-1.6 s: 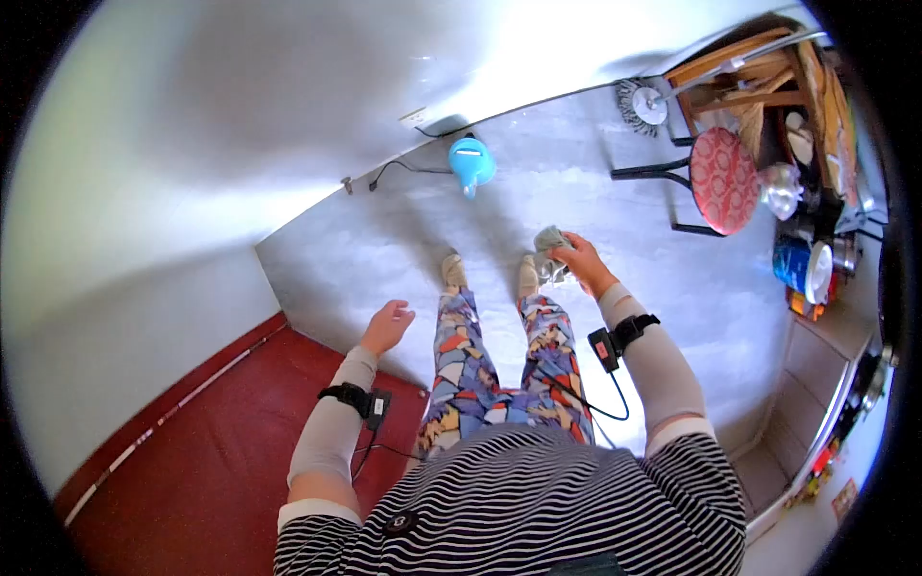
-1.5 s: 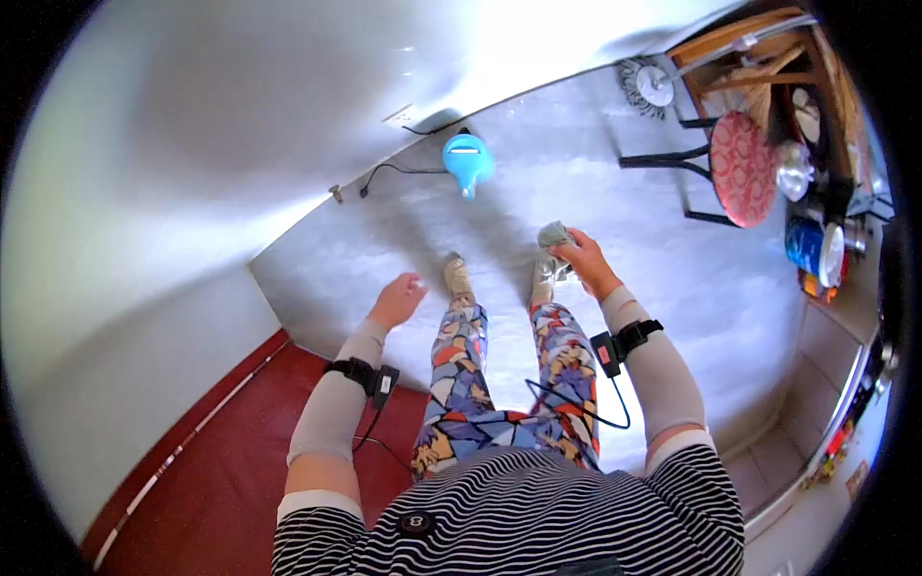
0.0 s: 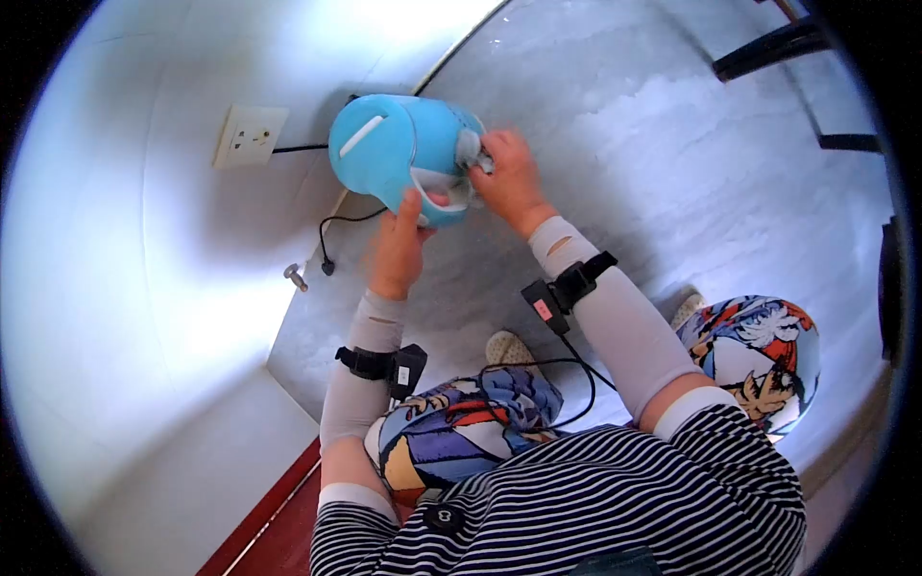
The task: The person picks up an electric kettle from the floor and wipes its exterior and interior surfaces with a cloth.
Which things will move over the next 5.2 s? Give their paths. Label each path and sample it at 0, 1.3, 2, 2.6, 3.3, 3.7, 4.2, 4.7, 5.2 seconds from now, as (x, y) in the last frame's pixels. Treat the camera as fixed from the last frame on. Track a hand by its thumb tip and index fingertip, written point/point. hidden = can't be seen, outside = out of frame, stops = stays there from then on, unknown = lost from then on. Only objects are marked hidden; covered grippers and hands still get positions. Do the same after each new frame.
light blue electric kettle: (406, 148) (368, 159) (374, 165) (370, 170) (370, 173) (373, 173) (371, 176) stops
grey cleaning cloth: (470, 154) (393, 175) (443, 178) (411, 200) (411, 206) (432, 221) (423, 221) (464, 214) (424, 246)
left hand: (409, 190)/(438, 197) (377, 197)/(406, 203) (381, 204)/(406, 206) (382, 207)/(395, 203) (375, 209)/(393, 206) (376, 211)/(389, 208) (373, 214)/(383, 210) (367, 219)/(384, 221) (365, 228)/(377, 231)
right hand: (472, 166)/(477, 139) (409, 187)/(408, 169) (446, 180)/(449, 169) (416, 205)/(421, 192) (413, 209)/(425, 199) (419, 206)/(434, 195) (416, 212)/(433, 199) (464, 201)/(471, 191) (417, 232)/(414, 224)

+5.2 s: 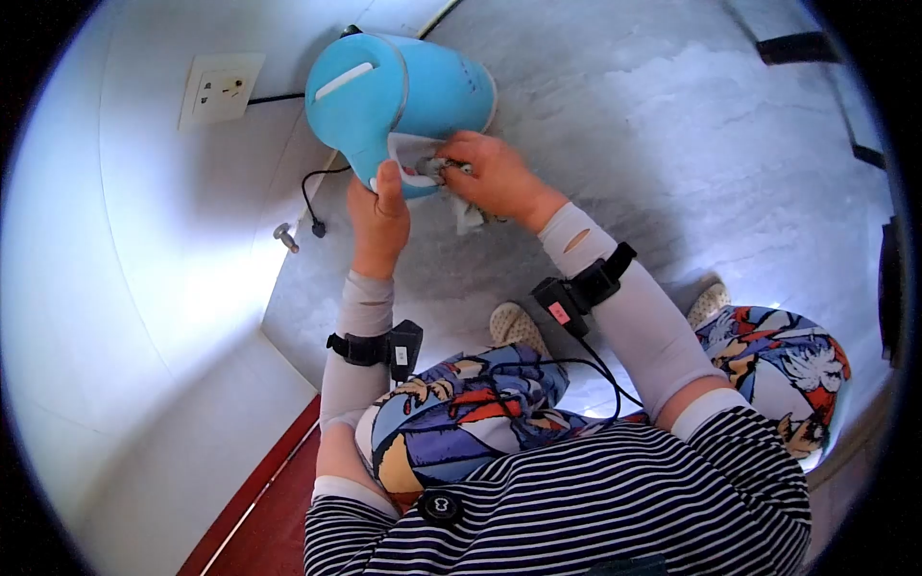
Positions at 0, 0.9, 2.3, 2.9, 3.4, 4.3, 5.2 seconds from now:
light blue electric kettle: (395, 96) (396, 99) (394, 108) (392, 110) (394, 111) stops
grey cleaning cloth: (455, 189) (453, 186) (489, 179) (444, 202) (444, 197) (423, 215) (459, 133)
left hand: (384, 163)/(398, 169) (385, 164)/(397, 175) (375, 172)/(382, 178) (375, 178)/(385, 182) (377, 182)/(385, 190) (375, 176)/(378, 173) (414, 183)/(405, 178)
right hand: (447, 171)/(443, 161) (451, 170)/(445, 160) (484, 157)/(482, 146) (443, 180)/(442, 167) (441, 184)/(437, 173) (414, 190)/(404, 179) (467, 122)/(473, 109)

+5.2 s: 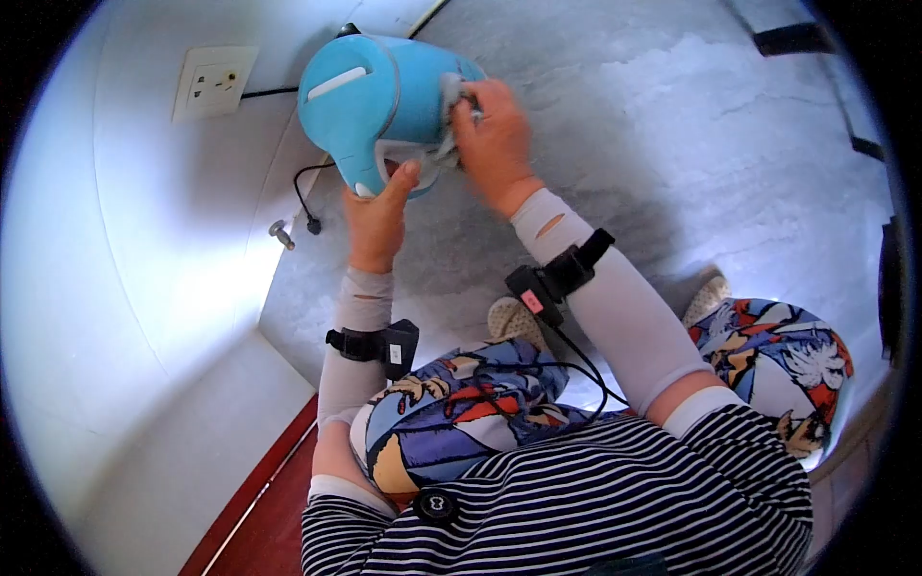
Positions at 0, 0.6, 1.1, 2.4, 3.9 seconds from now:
light blue electric kettle: (386, 101) (387, 100) (382, 102) (389, 119) (395, 117)
grey cleaning cloth: (451, 115) (468, 116) (415, 122) (442, 128) (412, 143)
left hand: (407, 167)/(397, 163) (405, 173)/(398, 168) (394, 175)/(390, 171) (382, 203)/(377, 190) (390, 138)/(305, 101)
right hand: (459, 103)/(464, 90) (470, 98)/(473, 91) (423, 109)/(426, 94) (455, 124)/(459, 117) (422, 150)/(418, 127)

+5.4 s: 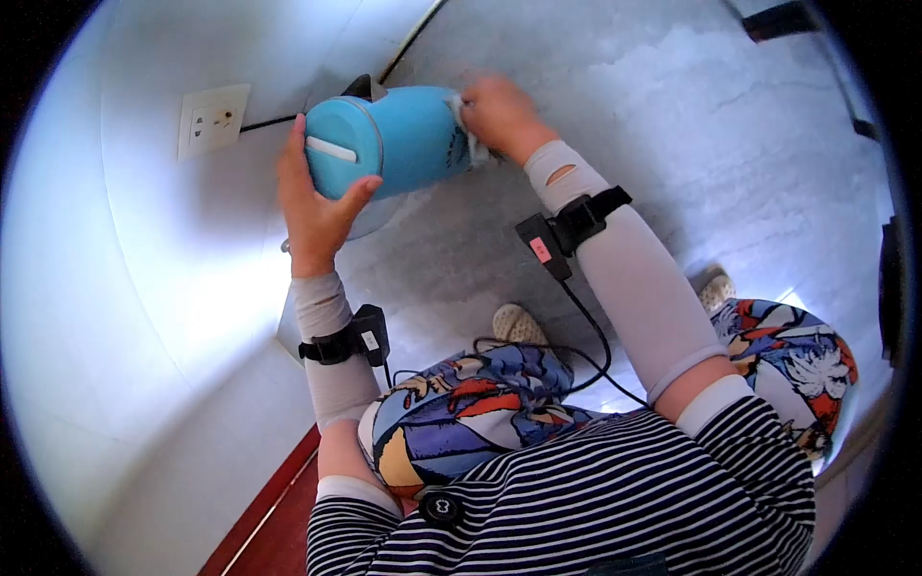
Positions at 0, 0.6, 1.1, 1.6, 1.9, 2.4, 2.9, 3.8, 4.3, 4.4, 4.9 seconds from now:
light blue electric kettle: (386, 141) (385, 142) (387, 146) (391, 147) (393, 147) (391, 149) (398, 159) (392, 172) stops
grey cleaning cloth: (468, 132) (460, 137) (470, 130) (481, 155) (493, 172) (488, 151) (475, 154) (429, 196) (470, 184) (442, 196) (473, 196)
right hand: (463, 109)/(463, 108) (461, 114)/(462, 112) (476, 111)/(475, 110) (480, 129)/(480, 128) (486, 141)/(488, 143) (481, 122)/(481, 122) (473, 131)/(473, 118) (434, 168)/(432, 156) (468, 163)/(470, 158) (443, 171)/(445, 161) (470, 181)/(473, 175)

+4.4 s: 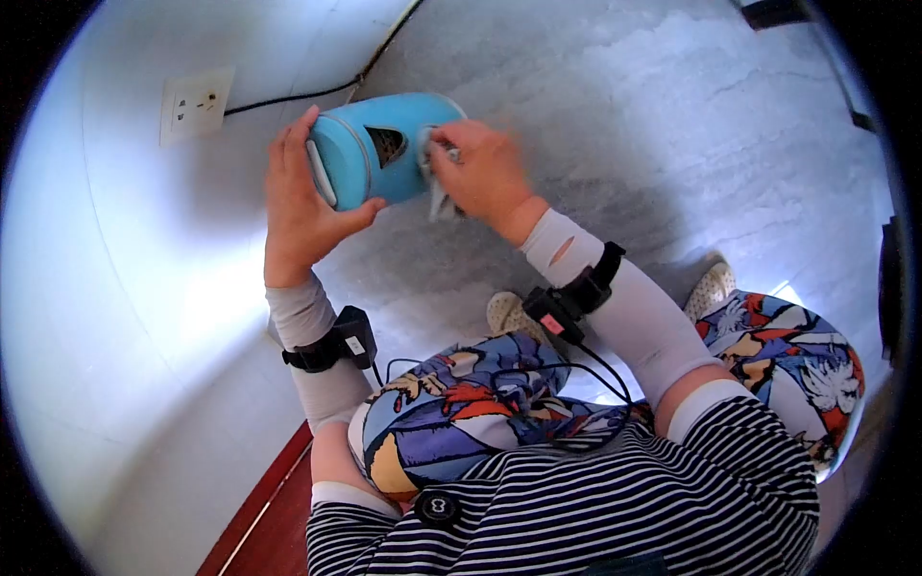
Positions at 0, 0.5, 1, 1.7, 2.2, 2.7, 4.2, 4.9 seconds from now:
light blue electric kettle: (382, 150) (389, 150) (388, 148) (391, 146) (393, 148) (383, 150) (378, 158) (396, 168)
grey cleaning cloth: (436, 174) (470, 174) (475, 162) (482, 165) (477, 144) (430, 152) (443, 137) (479, 142)
left hand: (372, 201)/(320, 111) (373, 200)/(318, 111) (368, 194)/(312, 106) (373, 196)/(318, 105) (372, 200)/(316, 109) (370, 197)/(311, 111) (372, 189)/(302, 112) (377, 222)/(327, 123)
right hand: (438, 148)/(440, 137) (466, 158)/(470, 152) (477, 134)/(479, 127) (478, 133)/(476, 131) (471, 114)/(467, 114) (436, 151)/(439, 148) (458, 110)/(463, 99) (486, 103)/(491, 101)

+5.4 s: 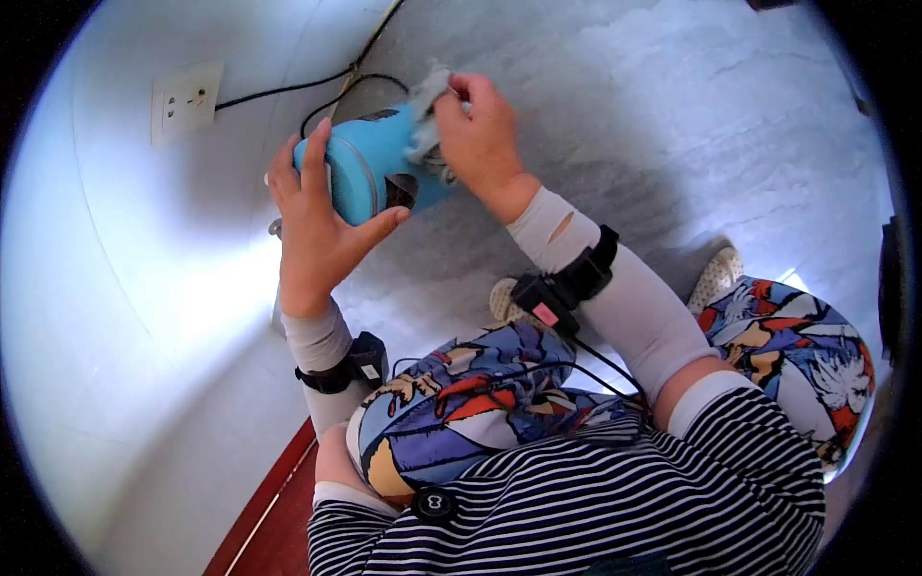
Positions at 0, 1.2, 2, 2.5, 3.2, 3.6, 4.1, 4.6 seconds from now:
light blue electric kettle: (372, 163) (356, 174) (323, 181) (349, 169) (350, 167) (333, 175) (333, 172) (341, 170)
grey cleaning cloth: (426, 121) (409, 180) (349, 177) (353, 219) (378, 213) (362, 179) (350, 181) (380, 189)
left hand: (401, 217)/(331, 123) (314, 175)/(295, 141) (296, 158)/(282, 142) (315, 154)/(293, 140) (311, 151)/(293, 138) (307, 153)/(287, 142) (309, 157)/(288, 144) (310, 164)/(290, 144)
right hand: (440, 93)/(445, 84) (412, 175)/(414, 166) (339, 146)/(340, 140) (367, 223)/(364, 216) (379, 203)/(377, 195) (361, 152)/(360, 146) (360, 176)/(355, 163) (387, 174)/(385, 165)

